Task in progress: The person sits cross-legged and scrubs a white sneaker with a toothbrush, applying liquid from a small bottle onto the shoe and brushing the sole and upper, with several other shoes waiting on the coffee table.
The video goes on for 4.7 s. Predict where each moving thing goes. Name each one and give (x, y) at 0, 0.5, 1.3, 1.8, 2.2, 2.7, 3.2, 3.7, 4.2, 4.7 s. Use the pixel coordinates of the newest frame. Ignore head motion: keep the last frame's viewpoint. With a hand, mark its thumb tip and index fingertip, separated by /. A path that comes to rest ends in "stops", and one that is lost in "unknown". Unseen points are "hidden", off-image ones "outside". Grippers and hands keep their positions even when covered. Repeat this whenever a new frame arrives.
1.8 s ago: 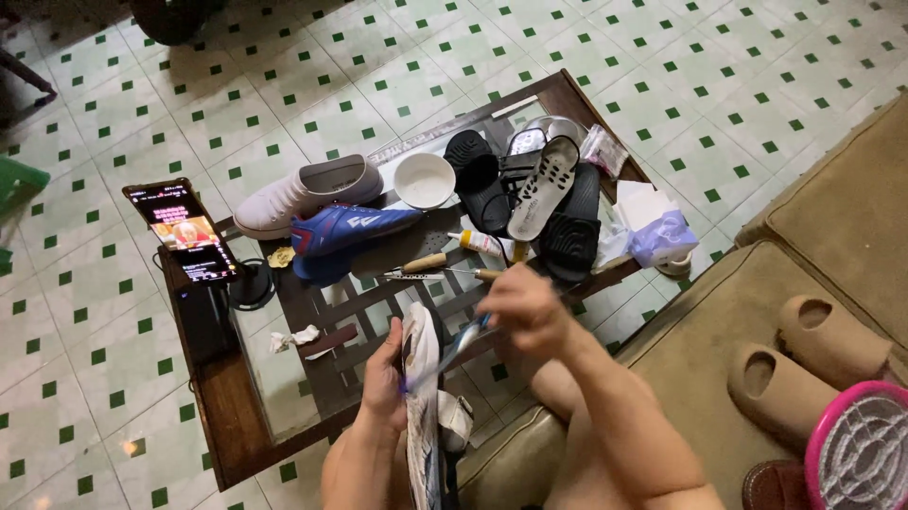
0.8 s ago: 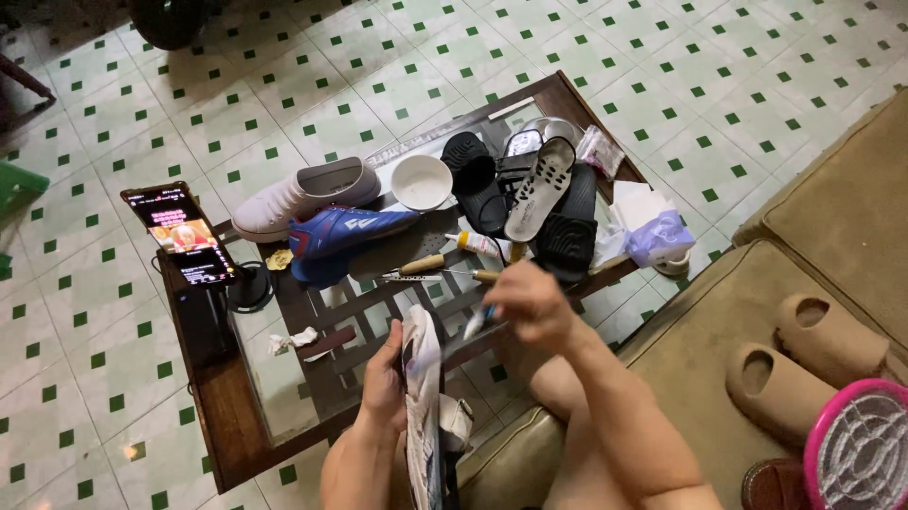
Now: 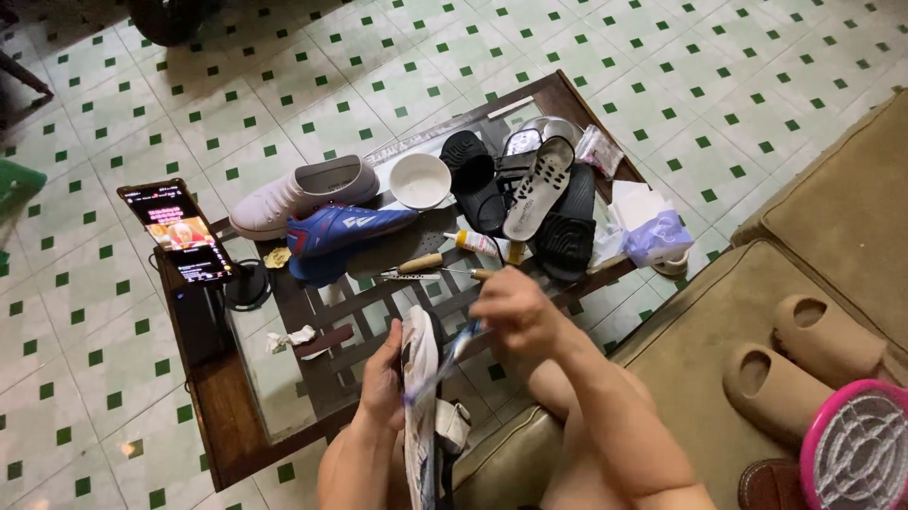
white shoe with strap: (423, 409) (421, 407) (419, 409) (426, 410) (430, 411) (432, 416) (448, 410) (448, 417) (433, 390) (439, 396)
blue and white toothbrush: (454, 354) (468, 279) (468, 287) (479, 324) (467, 353) (483, 314) (477, 358) (497, 316) (476, 348) (490, 313)
left hand: (391, 324)/(427, 328) (391, 324)/(426, 334) (389, 326)/(418, 338) (396, 325)/(429, 332) (404, 326)/(437, 334) (413, 330)/(440, 348) (423, 324)/(451, 338) (423, 331)/(451, 341) (405, 287)/(438, 309) (425, 296)/(453, 312)
right hand: (486, 315)/(473, 316) (506, 280)/(496, 270) (506, 284)/(495, 280) (503, 301)/(494, 297) (492, 316)/(484, 309) (509, 289)/(505, 284) (505, 315)/(501, 307) (527, 296)/(517, 290) (517, 300)/(504, 299) (539, 307)/(518, 282)

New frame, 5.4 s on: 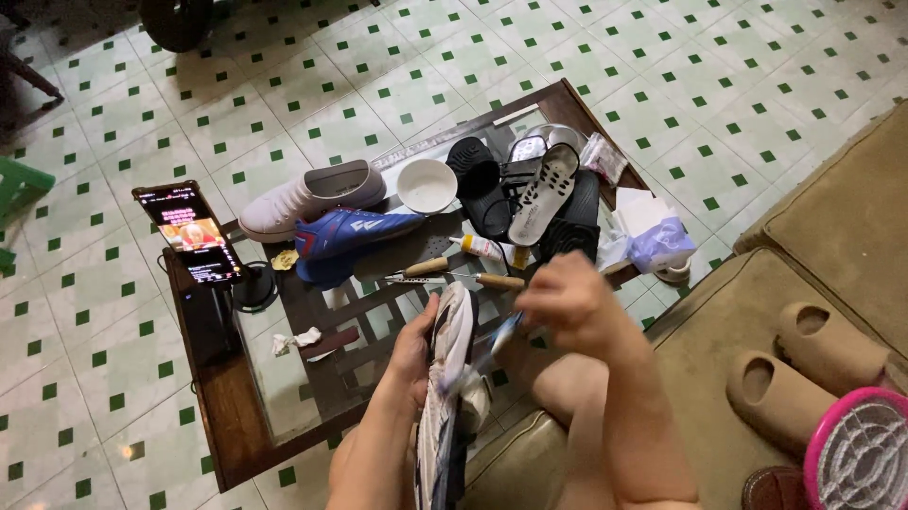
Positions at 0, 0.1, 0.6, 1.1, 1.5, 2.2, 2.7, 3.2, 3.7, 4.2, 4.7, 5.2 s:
blue and white toothbrush: (492, 347) (508, 298) (495, 348) (484, 347) (488, 322) (480, 346) (497, 293) (477, 358) (497, 286) (517, 283) (489, 291) (476, 337)
left hand: (430, 298)/(459, 316) (429, 295)/(456, 315) (424, 294)/(449, 313) (421, 297)/(447, 314) (421, 295)/(447, 312) (417, 299)/(445, 317) (413, 299)/(440, 312) (411, 299)/(441, 314) (411, 304)/(440, 318) (415, 304)/(444, 312) (411, 304)/(440, 310) (416, 306)/(446, 318)
right hand: (526, 304)/(518, 311) (545, 279)/(533, 284) (545, 326)/(515, 307) (513, 301)/(504, 304) (523, 301)/(508, 293) (513, 310)/(498, 304) (535, 286)/(517, 282) (531, 329)/(502, 310) (529, 278)/(519, 275) (539, 274)/(531, 275) (529, 297)/(506, 285) (512, 308)/(501, 312)

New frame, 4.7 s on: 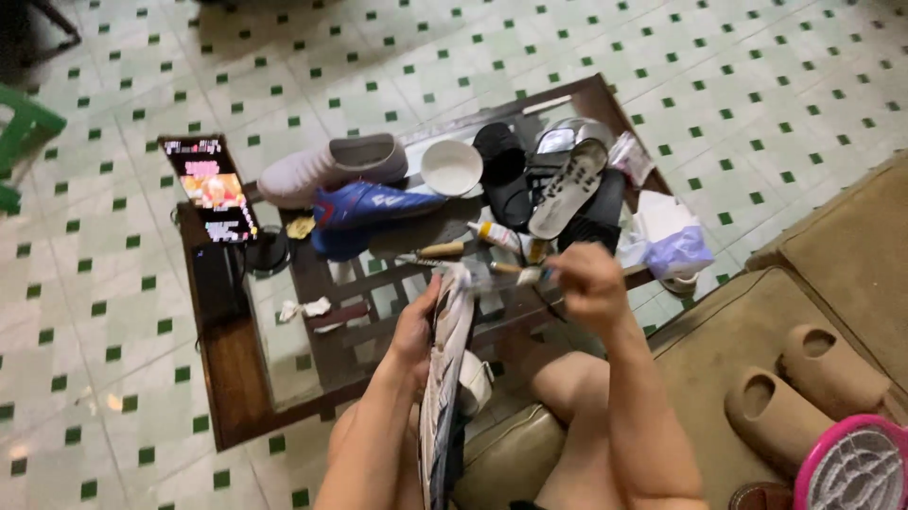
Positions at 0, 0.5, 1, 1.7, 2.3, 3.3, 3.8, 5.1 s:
blue and white toothbrush: (516, 278) (499, 322) (512, 268) (515, 313) (525, 289) (531, 284) (516, 296) (515, 335)
left hand: (434, 284)/(461, 294) (439, 286)/(468, 301) (433, 292)/(461, 304) (439, 294)/(469, 313) (434, 294)/(463, 310) (427, 298)/(459, 310) (425, 285)/(457, 295) (445, 289)/(471, 307)
right hand: (556, 288)/(535, 274) (539, 297)/(528, 300) (546, 266)/(536, 272) (536, 289)/(526, 296) (543, 282)/(530, 287) (553, 274)/(541, 281) (553, 292)/(543, 287) (540, 292)/(536, 301)

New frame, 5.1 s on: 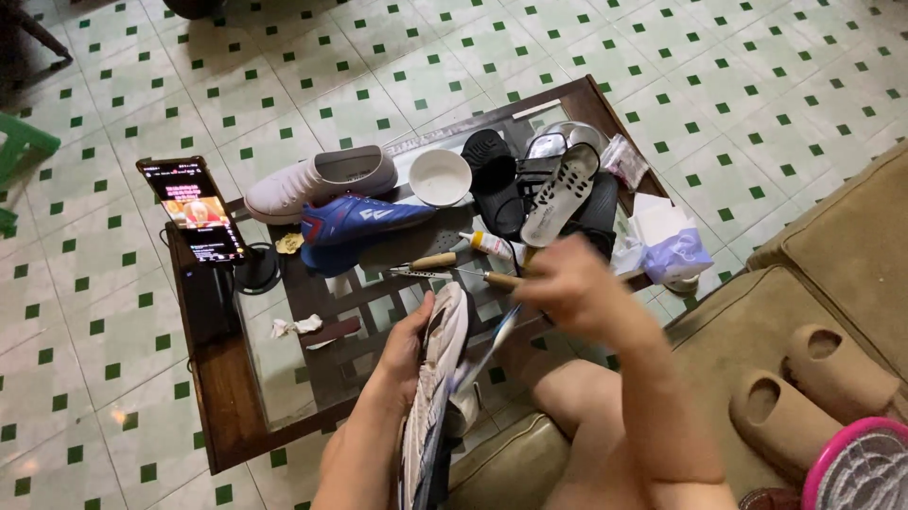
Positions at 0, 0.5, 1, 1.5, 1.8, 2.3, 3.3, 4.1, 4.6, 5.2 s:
white shoe with strap: (434, 397) (435, 397) (435, 398) (436, 403) (431, 403) (433, 395) (435, 401) (440, 385) (426, 352) (426, 360)
blue and white toothbrush: (494, 344) (474, 398) (475, 410) (463, 422) (494, 324) (468, 402) (471, 374) (512, 250) (500, 316) (489, 311)
left hand: (428, 297)/(456, 314) (426, 297)/(452, 312) (424, 295)/(449, 310) (419, 299)/(446, 310) (419, 302)/(451, 309) (418, 292)/(446, 303) (420, 296)/(450, 310) (399, 294)/(426, 298) (358, 341)/(389, 316) (351, 323)/(383, 316)
right hand: (517, 299)/(515, 308) (496, 336)/(495, 340) (498, 346)/(498, 350) (505, 360)/(485, 361) (526, 302)/(506, 298) (515, 363)/(489, 342) (524, 330)/(502, 322) (547, 259)/(545, 263) (521, 306)/(512, 311) (512, 293)/(505, 294)

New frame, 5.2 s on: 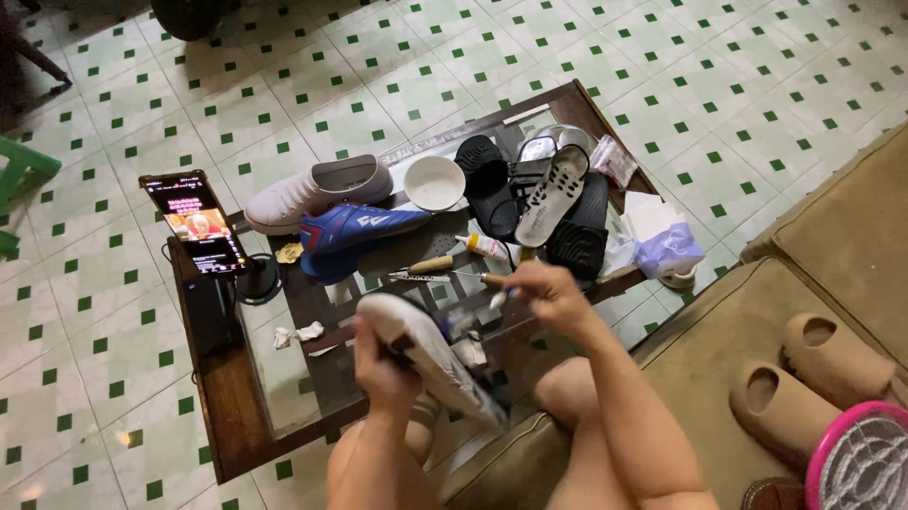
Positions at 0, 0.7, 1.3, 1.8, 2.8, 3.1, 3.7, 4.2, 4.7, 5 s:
white shoe with strap: (430, 357) (441, 399) (443, 396) (442, 395) (440, 398) (439, 400) (439, 396) (439, 386) (449, 387) (446, 385)
blue and white toothbrush: (490, 307) (505, 258) (625, 169) (795, 19) (833, 10) (822, 12) (582, 193) (490, 318) (496, 362) (517, 260)
left hand: (356, 322)/(386, 316) (422, 307)/(449, 316) (414, 302)/(442, 308) (413, 295)/(445, 303) (408, 296)/(441, 302) (408, 299)/(440, 303) (407, 299)/(437, 303) (414, 297)/(443, 304) (430, 298)/(461, 313) (420, 298)/(451, 305)
right hand: (511, 289)/(504, 291) (544, 267)/(533, 262) (609, 216)/(605, 204) (828, 25)/(807, 2) (855, 13)/outside (843, 15)/(835, 16) (632, 211)/(589, 174) (520, 288)/(528, 294) (527, 324)/(539, 320) (561, 266)/(557, 270)

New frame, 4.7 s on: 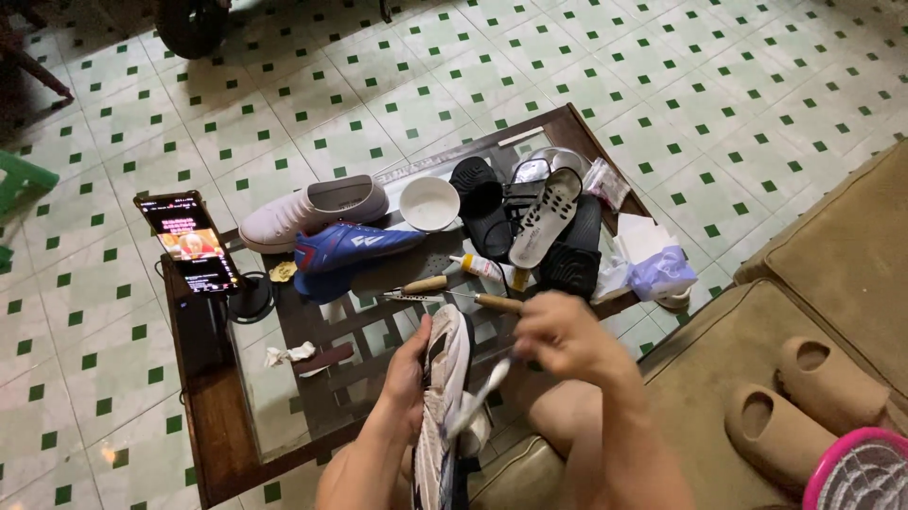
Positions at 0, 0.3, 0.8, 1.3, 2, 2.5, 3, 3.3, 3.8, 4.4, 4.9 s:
blue and white toothbrush: (488, 387) (510, 282) (501, 286) (514, 271) (493, 298) (494, 300) (481, 376) (490, 386) (483, 402) (505, 304) (529, 306)
left hand: (423, 318)/(454, 333) (412, 318)/(444, 326) (413, 318)/(441, 322) (408, 317)/(436, 319) (406, 316)/(435, 319) (406, 316)/(435, 320) (409, 315)/(441, 328) stops
right hand: (520, 347)/(532, 343) (555, 288)/(551, 292) (537, 289)/(539, 302) (552, 272)/(547, 289) (534, 292)/(532, 306) (537, 287)/(535, 304) (514, 344)/(523, 347) (519, 350)/(529, 351) (516, 356)/(525, 354) (544, 302)/(542, 304) (557, 293)/(556, 307)

